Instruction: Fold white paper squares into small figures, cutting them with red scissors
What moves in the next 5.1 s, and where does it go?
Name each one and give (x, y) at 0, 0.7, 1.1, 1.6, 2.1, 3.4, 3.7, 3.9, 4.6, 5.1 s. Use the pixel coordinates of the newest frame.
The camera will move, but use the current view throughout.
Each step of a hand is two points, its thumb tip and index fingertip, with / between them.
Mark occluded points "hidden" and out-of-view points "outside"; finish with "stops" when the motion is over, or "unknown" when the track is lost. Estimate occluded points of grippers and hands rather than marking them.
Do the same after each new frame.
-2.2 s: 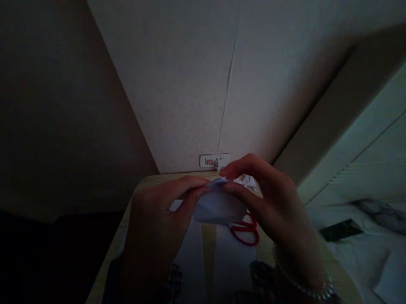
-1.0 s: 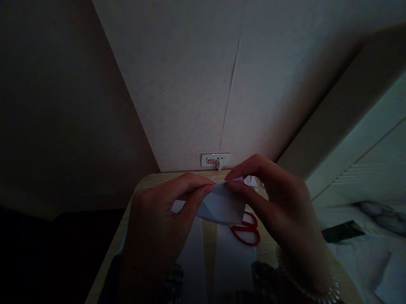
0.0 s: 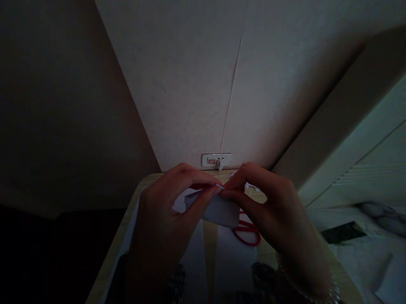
white folded paper square: (217, 207) (217, 196) (219, 196) (218, 191) (220, 170) (214, 164) (212, 163) (210, 161) (209, 157) (213, 160)
left hand: (214, 185)/(220, 191) (202, 183)/(202, 179) (208, 189)/(210, 188) (209, 189)/(204, 178) (207, 184)/(197, 177) (211, 179)/(211, 154) (212, 180)/(210, 155) (214, 181)/(205, 149) (204, 168)/(177, 151) (198, 166)/(182, 160)
right hand: (220, 184)/(229, 200) (225, 180)/(227, 187) (223, 181)/(227, 186) (234, 175)/(242, 166) (234, 174)/(253, 147) (235, 164)/(261, 152) (234, 164)/(255, 153) (233, 160)/(243, 154) (228, 170)/(232, 170) (225, 170)/(239, 160)

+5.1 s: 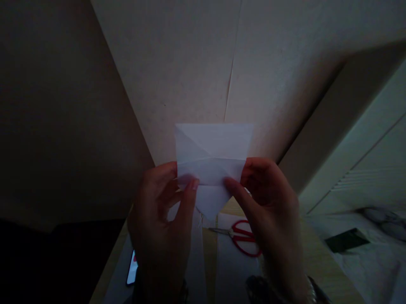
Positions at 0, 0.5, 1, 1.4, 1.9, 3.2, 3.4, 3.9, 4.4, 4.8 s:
white folded paper square: (211, 169) (210, 169) (207, 172) (210, 169) (216, 174) (216, 186) (216, 187) (214, 185) (214, 188) (211, 184)
left hand: (196, 175)/(181, 170) (180, 175)/(186, 183) (185, 175)/(183, 174) (188, 176)/(187, 176) (189, 177)/(195, 183) (210, 187)/(200, 169) (208, 190)/(204, 174) (208, 188)/(204, 176) (204, 185)/(202, 170) (209, 184)/(203, 169)
right hand: (223, 178)/(236, 169) (228, 177)/(250, 158) (215, 190)/(221, 164) (215, 186)/(210, 160) (213, 187)/(204, 164) (222, 186)/(214, 181) (231, 185)/(257, 163) (231, 178)/(226, 178) (230, 184)/(225, 180) (229, 182)/(226, 181)

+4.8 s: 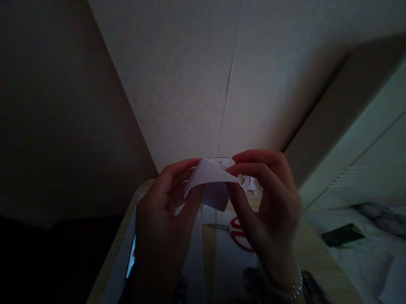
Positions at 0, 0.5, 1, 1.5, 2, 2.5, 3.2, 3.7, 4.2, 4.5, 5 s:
white folded paper square: (211, 180) (212, 181) (214, 182) (211, 183) (211, 190) (212, 191) (211, 191) (211, 195) (214, 188) (215, 189) (222, 187)
left hand: (208, 180)/(203, 164) (222, 185)/(209, 159) (203, 170)/(205, 168) (203, 173)/(206, 173) (209, 178)/(220, 181) (216, 180)/(216, 176) (211, 181)/(216, 180) (210, 183)/(211, 179) (219, 189)/(214, 174) (213, 185)/(219, 182) (233, 199)/(208, 164)
right hand: (229, 177)/(226, 176) (227, 181)/(220, 178) (222, 187)/(211, 176) (231, 191)/(213, 178) (219, 179)/(218, 182) (220, 179)/(219, 180) (222, 178)/(221, 182) (221, 178)/(218, 179) (231, 173)/(232, 177) (227, 173)/(230, 177) (238, 165)/(241, 172)

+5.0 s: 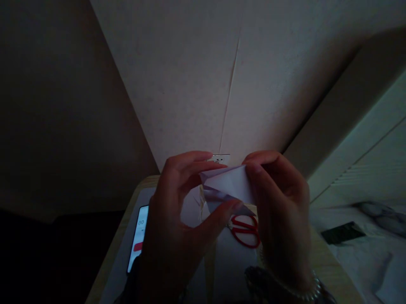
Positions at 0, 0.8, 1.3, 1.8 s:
white folded paper square: (228, 184) (211, 195) (214, 195) (216, 196)
left hand: (240, 197)/(215, 161) (219, 183)/(212, 165) (223, 187)/(218, 167) (227, 190)/(221, 167)
right hand: (244, 162)/(248, 169) (221, 183)/(226, 186) (220, 175)/(225, 183) (223, 173)/(228, 178)

